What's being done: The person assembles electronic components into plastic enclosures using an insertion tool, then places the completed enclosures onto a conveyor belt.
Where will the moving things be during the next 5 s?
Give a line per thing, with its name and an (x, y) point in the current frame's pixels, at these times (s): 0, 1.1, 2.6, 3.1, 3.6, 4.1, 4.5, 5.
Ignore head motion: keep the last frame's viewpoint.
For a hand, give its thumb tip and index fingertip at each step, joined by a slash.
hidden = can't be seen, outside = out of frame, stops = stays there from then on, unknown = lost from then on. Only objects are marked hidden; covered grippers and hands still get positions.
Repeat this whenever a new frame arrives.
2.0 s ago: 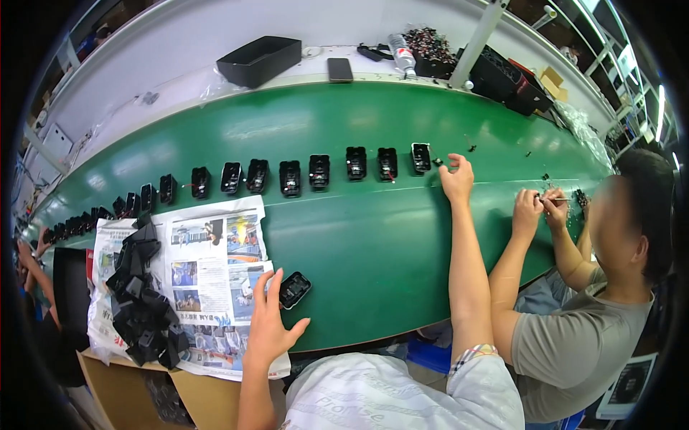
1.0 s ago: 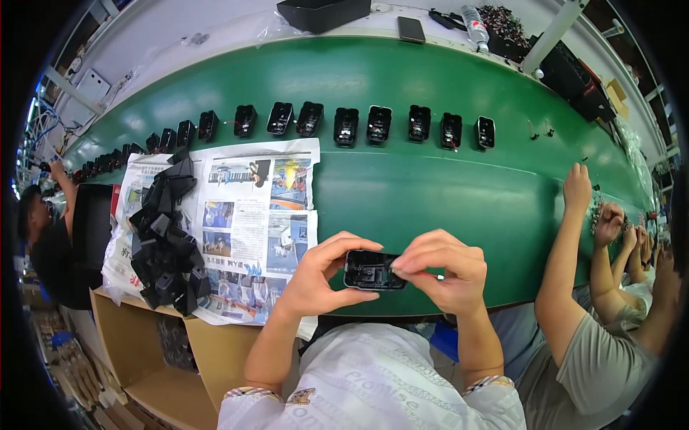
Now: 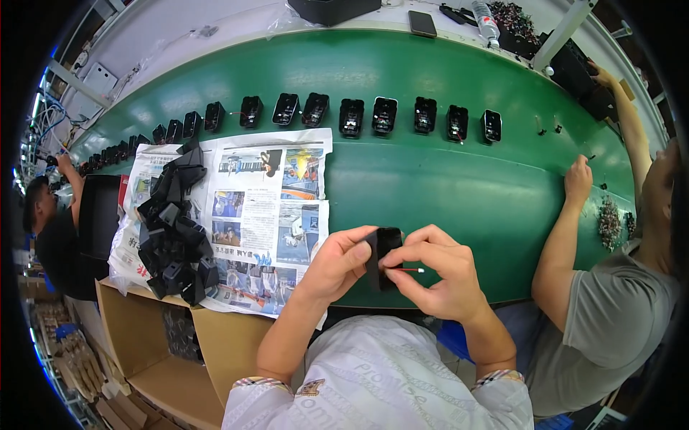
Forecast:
black plastic enclosure: (385, 258) (427, 223) (507, 137) stops
black plastic enclosure: hidden hidden (231, 187) (369, 255) (403, 262) (404, 256) (410, 268) (407, 275)
small wired component: (541, 131) (541, 131) (536, 139) (510, 156) (418, 269) (413, 272) (412, 292) (404, 281)
left hand: (359, 242)/(391, 233) (352, 249)/(340, 219) (233, 194)/(225, 189) (370, 288)/(356, 233) (415, 287)/(411, 218) (413, 286)/(406, 220) (414, 301)/(411, 232) (411, 302)/(414, 239)
right hand: (397, 275)/(391, 263) (451, 243)/(446, 211) (532, 135)/(539, 135) (512, 160)/(512, 156) (425, 268)/(429, 260) (417, 271)/(422, 267) (423, 289)/(420, 289) (417, 285)/(413, 281)

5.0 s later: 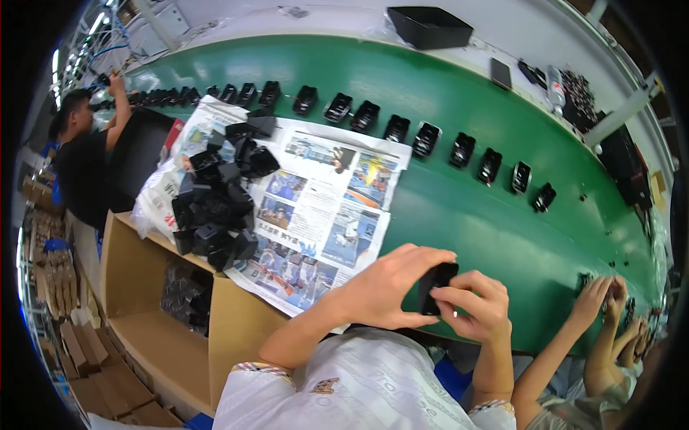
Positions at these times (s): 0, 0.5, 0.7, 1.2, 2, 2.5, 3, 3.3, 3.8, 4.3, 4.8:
black plastic enclosure: (436, 288) (437, 283) (436, 282) (437, 283) (439, 285) (439, 283) (432, 283) (431, 287) (434, 302) (439, 307) (446, 294)
small wired component: (434, 292) (446, 295) (442, 296) (442, 297) (446, 298) (443, 294) (433, 293) (430, 298) (434, 310) (449, 317) (458, 305)
left hand: (431, 315)/(452, 257) (431, 313)/(450, 252) (428, 312)/(447, 252) (430, 313)/(448, 252) (431, 313)/(453, 253) (431, 314)/(451, 249) (430, 313)/(449, 247) (431, 317)/(454, 249) (422, 349)/(454, 255) (420, 358)/(459, 273) (435, 341)/(462, 259)
right hand: (440, 301)/(440, 295) (434, 301)/(448, 295) (432, 303)/(443, 296) (438, 304)/(445, 300) (435, 308)/(449, 299) (444, 301)/(450, 294) (437, 306)/(436, 291) (438, 308)/(436, 295) (437, 327)/(434, 310) (438, 322)/(444, 317) (442, 311)/(449, 303)

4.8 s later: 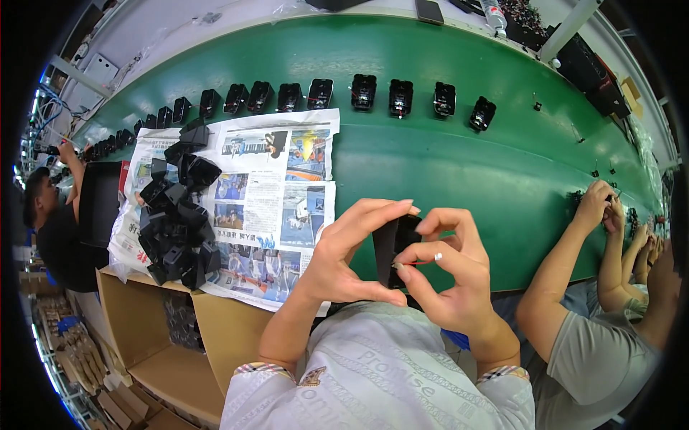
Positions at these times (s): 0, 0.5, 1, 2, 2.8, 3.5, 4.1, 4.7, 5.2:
black plastic enclosure: (395, 250) (408, 244) (422, 277) (514, 122) (497, 117) stops
black plastic enclosure: hidden hidden (201, 179) (216, 177) (331, 232) (439, 212) (432, 235) (440, 252) (418, 245)
small wired component: (396, 263) (410, 258) hidden hidden hidden hidden hidden hidden hidden
small wired component: (537, 105) (537, 105) (537, 105) (537, 105) (532, 104) (468, 213) (449, 256) hidden hidden
left hand: (405, 305)/(406, 206) (418, 313)/(409, 197) (440, 318)/(441, 228) (211, 177)/(199, 167) (341, 261)/(328, 198) (444, 251)/(434, 153) (438, 281)/(433, 181) (457, 283)/(455, 195) (446, 274)/(425, 206)
right hand: (404, 270)/(407, 260) (410, 262)/(412, 256) (432, 312)/(428, 282) (502, 137)/(506, 128) (521, 106)/(526, 107) (457, 222)/(468, 213) (441, 255)/(449, 251) (451, 292)/(444, 261) (449, 256)/(415, 232)

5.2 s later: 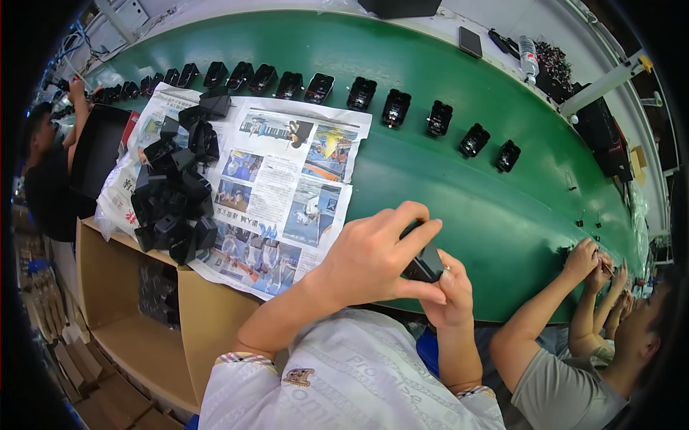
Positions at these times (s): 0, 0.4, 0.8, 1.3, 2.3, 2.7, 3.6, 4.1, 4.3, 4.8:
black plastic enclosure: (423, 258) (420, 262) (427, 271) (553, 157) (520, 160) stops
black plastic enclosure: (215, 103) (215, 103) (215, 103) (218, 105) (312, 131) (387, 220) (419, 206) (412, 209) (413, 210) (413, 203)
small wired component: (572, 188) (572, 188) (572, 188) hidden hidden (556, 161) (430, 221) (423, 229) (418, 231) (405, 223)
left hand: (439, 289)/(434, 224) (438, 295)/(432, 231) (444, 301)/(442, 234) (223, 121)/(206, 102) (305, 152)/(306, 116) (373, 240)/(377, 203) (395, 213)/(428, 184) (394, 214)/(430, 190) (392, 215)/(429, 191) (390, 204)/(426, 187)
right hand: (446, 273)/(415, 246) (446, 274)/(417, 251) (450, 286)/(423, 268) (549, 163)/(553, 166) (560, 163)/(567, 164) (546, 153)/(548, 153) (432, 229)/(440, 221) (427, 233)/(431, 225) (422, 235)/(426, 225) (416, 259)/(413, 222)

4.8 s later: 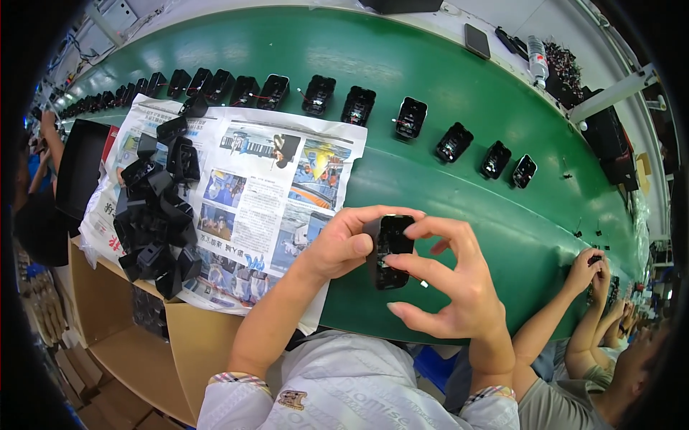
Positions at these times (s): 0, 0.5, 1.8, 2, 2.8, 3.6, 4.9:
black plastic enclosure: (392, 252) (407, 247) (560, 194) (563, 198) (545, 192) stops
black plastic enclosure: hidden hidden hidden hidden (140, 151) (226, 84) (428, 171)
small wired component: (566, 175) (566, 175) (566, 175) (566, 175) (565, 144) (500, 187) (462, 177)
left hand: (367, 246)/(414, 212) (387, 238)/(413, 208) (391, 225)/(391, 210) (389, 229)/(390, 211) (146, 151)/(140, 136) (239, 97)/(217, 80) (435, 196)/(425, 129)
right hand: (399, 299)/(396, 263) (399, 283)/(405, 252) (528, 205)/(537, 194) (529, 209)/(537, 189) (568, 145)/(566, 142) (493, 175)/(493, 169) (454, 174)/(465, 171)

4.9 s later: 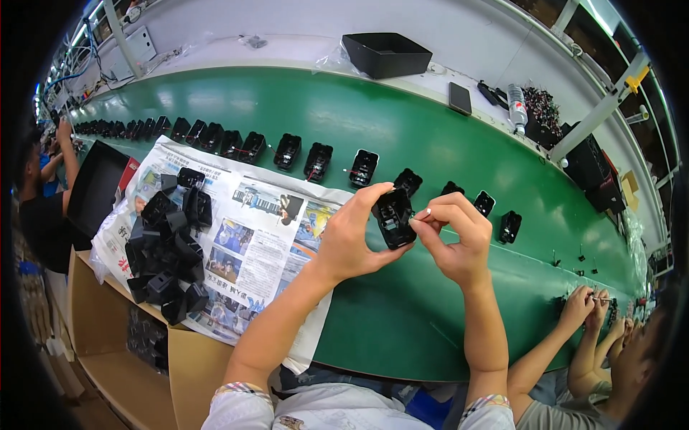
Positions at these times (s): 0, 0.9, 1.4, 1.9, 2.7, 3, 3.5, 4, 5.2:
black plastic enclosure: (394, 218) (396, 220) (392, 224) (395, 230) (534, 194) (523, 225) stops
small wired component: (413, 218) (403, 228) (395, 231) hidden hidden hidden hidden hidden hidden
small wired component: (556, 262) (556, 262) (556, 262) (556, 262) (556, 262) (550, 258) (541, 251) (463, 205) (406, 266)
left hand: (405, 241)/(391, 185) (406, 242)/(394, 184) (400, 245)/(403, 182) (408, 260)/(397, 185) (386, 222)/(384, 192) (376, 217)/(381, 198) (367, 209)/(374, 194) (237, 172)/(230, 162) (275, 227)/(272, 201)
right hand: (417, 220)/(425, 216) (409, 229)/(415, 223) (400, 235)/(405, 229) (408, 265)/(403, 237) (526, 216)/(530, 206) (518, 243)/(521, 231) (541, 248)/(543, 245) (477, 201)/(476, 190) (406, 243)/(404, 233)

